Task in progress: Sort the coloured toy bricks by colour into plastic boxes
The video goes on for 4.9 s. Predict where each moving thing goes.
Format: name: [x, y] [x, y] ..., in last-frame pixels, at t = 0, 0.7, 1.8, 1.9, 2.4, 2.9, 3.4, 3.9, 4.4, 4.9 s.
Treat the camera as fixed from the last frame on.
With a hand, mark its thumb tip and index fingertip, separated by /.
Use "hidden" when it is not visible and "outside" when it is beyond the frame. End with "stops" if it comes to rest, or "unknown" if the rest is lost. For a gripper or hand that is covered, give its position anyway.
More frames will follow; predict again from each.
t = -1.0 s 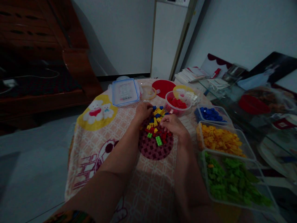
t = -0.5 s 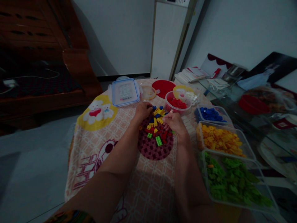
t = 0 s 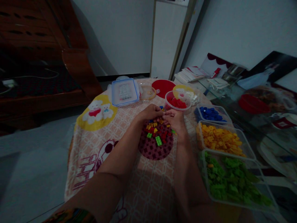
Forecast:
red toy brick: [164, 114] [163, 114] [179, 102] [179, 102] hidden hidden hidden hidden hidden hidden
left hand: [166, 114]/[163, 119] [167, 113]/[160, 116] [167, 114]/[167, 114] [167, 114]/[167, 114] [169, 112]/[164, 116] [162, 104]/[160, 110] [147, 105]/[149, 108] [149, 108]/[149, 111] stops
right hand: [163, 117]/[164, 116] [164, 114]/[165, 115] [178, 106]/[181, 99] [179, 105]/[181, 98] [165, 114]/[162, 111] [177, 108]/[179, 107] [176, 108]/[176, 106] [158, 129]/[157, 128] [152, 130]/[153, 130] [157, 123]/[159, 124]

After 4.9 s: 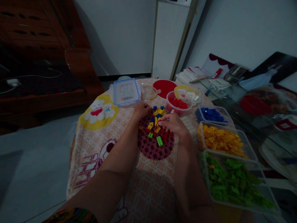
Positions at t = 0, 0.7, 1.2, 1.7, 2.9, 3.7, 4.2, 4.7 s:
red toy brick: [153, 130] [153, 130] [152, 131] [154, 127] [166, 123] [181, 107] hidden hidden
right hand: [158, 123]/[160, 124] [164, 115]/[163, 117] [153, 131]/[152, 132] [154, 127]/[155, 129] [167, 126]/[167, 127] [181, 107]/[184, 107] [176, 110]/[176, 110] [160, 139]/[165, 136]

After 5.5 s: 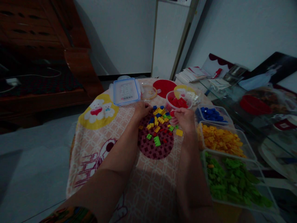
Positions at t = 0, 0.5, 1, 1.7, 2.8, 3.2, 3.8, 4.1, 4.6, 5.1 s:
large red toy brick: [173, 114] [177, 101] hidden hidden hidden hidden hidden hidden hidden hidden
red toy brick: [162, 131] [162, 131] [162, 130] [181, 106] hidden hidden hidden hidden hidden hidden
red toy brick: [155, 134] [155, 134] [155, 134] [155, 134] [154, 133] [155, 126] [182, 103] hidden hidden hidden
small red toy brick: hidden hidden hidden [166, 131] [166, 131] [166, 131] [166, 131] [166, 131] [165, 131] [168, 117]
right hand: [174, 113]/[173, 113] [175, 111]/[174, 111] [163, 131]/[162, 131] [180, 107]/[181, 106] [157, 136]/[155, 134] [154, 127]/[155, 129] [184, 105]/[185, 103] [167, 123]/[168, 125] [167, 132]/[165, 129] [167, 119]/[167, 118]

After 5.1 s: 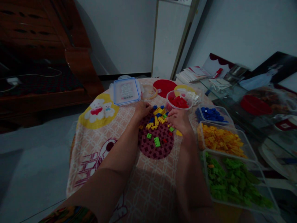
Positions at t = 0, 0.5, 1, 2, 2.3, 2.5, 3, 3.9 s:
small red toy brick: [168, 117] [181, 108] hidden hidden hidden hidden hidden hidden
small red toy brick: [171, 134] [171, 134] [171, 134] [176, 121] [174, 101] [177, 102] hidden hidden
small red toy brick: [165, 141] [165, 141] [165, 141] [165, 141] [165, 141] [165, 141] [165, 141] [176, 111]
left hand: [151, 107]/[151, 110] [152, 107]/[151, 111] [155, 106]/[156, 109] [175, 123]/[176, 122] [175, 105]/[174, 100] [176, 108]/[176, 102] [166, 144]/[172, 140] [178, 112]/[177, 111]
right hand: [168, 119]/[167, 117] [180, 109]/[180, 107] [175, 121]/[174, 125] [179, 120]/[177, 123] unknown

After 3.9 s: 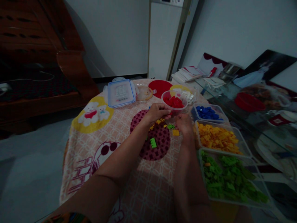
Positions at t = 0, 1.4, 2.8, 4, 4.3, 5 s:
small red toy brick: [171, 111] [180, 105] hidden hidden hidden hidden
left hand: [173, 112]/[172, 112] [170, 117]/[170, 116] [156, 103]/[155, 105] [158, 123]/[160, 121] [158, 122]/[161, 120] [166, 111]/[166, 110]
right hand: [174, 118]/[173, 121] [181, 106]/[181, 105] [180, 105]/[181, 107] [180, 107]/[179, 107] [177, 107]/[176, 108] [164, 114]/[164, 113]

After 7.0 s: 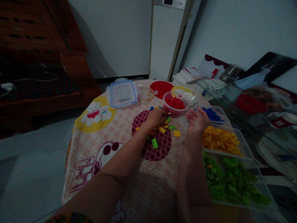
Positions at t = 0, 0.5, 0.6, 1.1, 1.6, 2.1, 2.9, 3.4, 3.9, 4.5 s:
blue toy brick: [165, 116] [170, 111] [170, 110] [194, 109] hidden hidden hidden hidden hidden hidden
blue toy brick: hidden hidden hidden hidden hidden [159, 109] [159, 110] [167, 107] [192, 108] [200, 110]
left hand: [164, 118]/[165, 118] [170, 112]/[168, 113] [171, 112]/[169, 113] [167, 111]/[167, 110] [152, 106]/[154, 101] [159, 119]/[162, 117] [157, 112]/[158, 111] [170, 109]/[169, 106] [160, 110]/[162, 110] [159, 114]/[160, 113]
right hand: [196, 109]/[197, 108] [172, 111]/[172, 110] [170, 111]/[170, 110] [195, 108]/[196, 109] [196, 110]/[197, 109] [192, 109]/[192, 108] [188, 108]/[189, 108] [166, 113]/[165, 107] [190, 106]/[190, 107] [197, 112]/[203, 109]

